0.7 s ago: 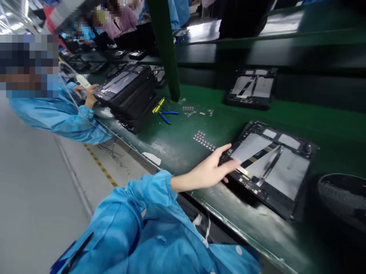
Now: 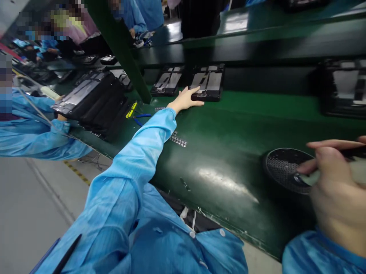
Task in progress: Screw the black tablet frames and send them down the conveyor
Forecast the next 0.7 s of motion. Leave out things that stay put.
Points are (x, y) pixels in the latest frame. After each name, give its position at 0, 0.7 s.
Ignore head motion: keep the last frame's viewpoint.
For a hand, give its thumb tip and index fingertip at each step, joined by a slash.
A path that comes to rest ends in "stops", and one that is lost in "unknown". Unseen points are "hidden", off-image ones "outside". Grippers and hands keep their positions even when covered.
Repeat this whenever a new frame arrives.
black tablet frame: (207, 82) (229, 153)
left hand: (197, 97)/(196, 82) (196, 180)/(202, 164)

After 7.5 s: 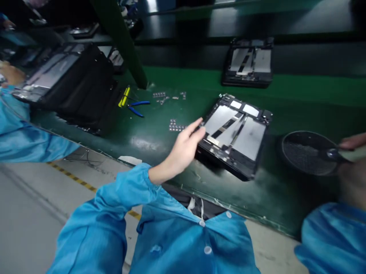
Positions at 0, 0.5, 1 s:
black tablet frame: (234, 135) (183, 53) (183, 53)
black tablet frame: (249, 64) (249, 64) (262, 74)
left hand: (207, 129)/(201, 117) (192, 50)/(181, 38) (231, 93)/(233, 76)

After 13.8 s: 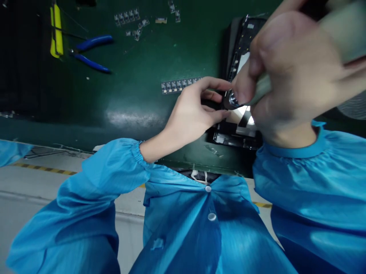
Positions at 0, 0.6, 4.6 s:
black tablet frame: (254, 84) (282, 90) outside
left hand: (229, 114)/(230, 93) (235, 116)/(223, 97) outside

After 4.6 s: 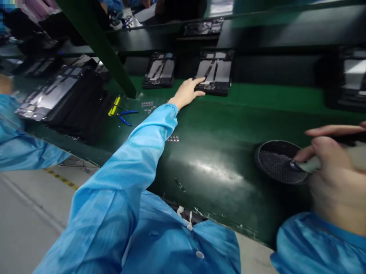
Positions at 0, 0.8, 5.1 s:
black tablet frame: (214, 72) (214, 143) (217, 142)
left hand: (205, 95)/(205, 78) (167, 139)/(167, 124) (196, 160)/(193, 147)

